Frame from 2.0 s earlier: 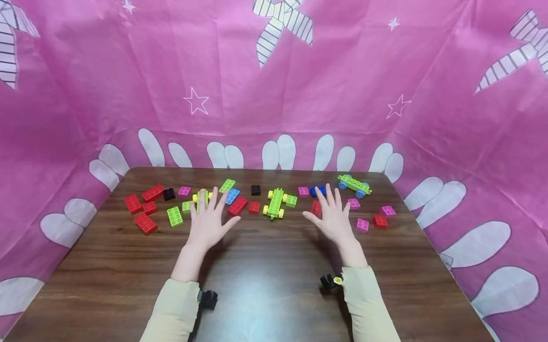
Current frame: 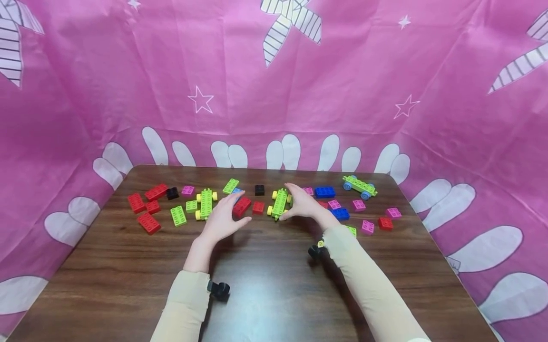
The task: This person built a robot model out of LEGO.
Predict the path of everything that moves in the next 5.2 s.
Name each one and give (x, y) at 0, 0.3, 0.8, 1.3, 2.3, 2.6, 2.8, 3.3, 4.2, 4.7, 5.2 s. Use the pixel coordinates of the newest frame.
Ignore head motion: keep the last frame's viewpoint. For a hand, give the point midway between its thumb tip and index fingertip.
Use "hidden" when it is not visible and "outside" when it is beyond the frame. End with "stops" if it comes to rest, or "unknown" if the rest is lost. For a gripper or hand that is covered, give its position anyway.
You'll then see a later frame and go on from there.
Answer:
lime green car base with yellow wheels: (279, 203) (279, 203) (279, 203) (279, 204) (277, 209) (275, 222) (274, 229) (275, 240) (275, 242) stops
left hand: (252, 206) (253, 208) (254, 212) (255, 214) (263, 219) (266, 225) (268, 228) (272, 238) (273, 242) (277, 243) (277, 246)
right hand: (287, 201) (285, 202) (283, 203) (283, 204) (281, 209) (279, 222) (278, 229) (279, 240) (280, 243) (283, 244) (284, 247)

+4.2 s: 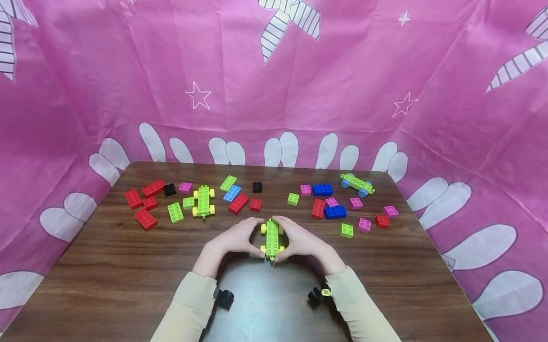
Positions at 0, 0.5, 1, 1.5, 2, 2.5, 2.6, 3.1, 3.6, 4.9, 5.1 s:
small pink square brick: (306, 189) (306, 189) (306, 189) (306, 189) (306, 189) (306, 189) (306, 189) (306, 189) (305, 189) (286, 195) (283, 205)
right hand: (277, 240) (280, 241) (281, 244) (284, 236) (303, 208) (313, 190) (313, 189) (309, 189) (310, 189) (290, 196) (285, 206)

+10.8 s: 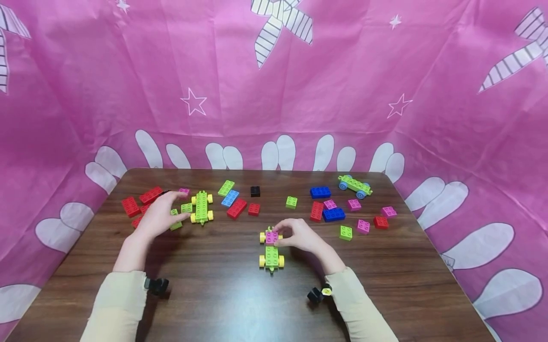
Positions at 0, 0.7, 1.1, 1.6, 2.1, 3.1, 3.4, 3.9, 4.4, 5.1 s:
lime green rectangular plate: (175, 219) (175, 219) (174, 219) (175, 218) (176, 214) (237, 212) (253, 216) (266, 228) (269, 234) (271, 237)
left hand: (189, 206) (179, 216) (178, 219) (179, 220) (180, 213) (244, 212) (260, 216) (275, 229) (277, 236) (279, 239)

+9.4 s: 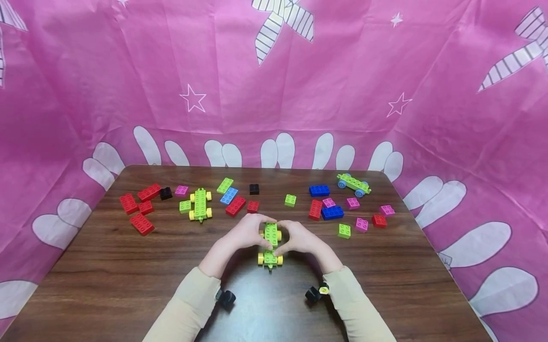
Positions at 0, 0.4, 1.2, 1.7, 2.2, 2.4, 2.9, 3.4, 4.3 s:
left hand: (280, 237) (280, 237) (280, 237) (280, 237) (278, 227) (269, 215) (258, 204) (262, 207) (263, 208)

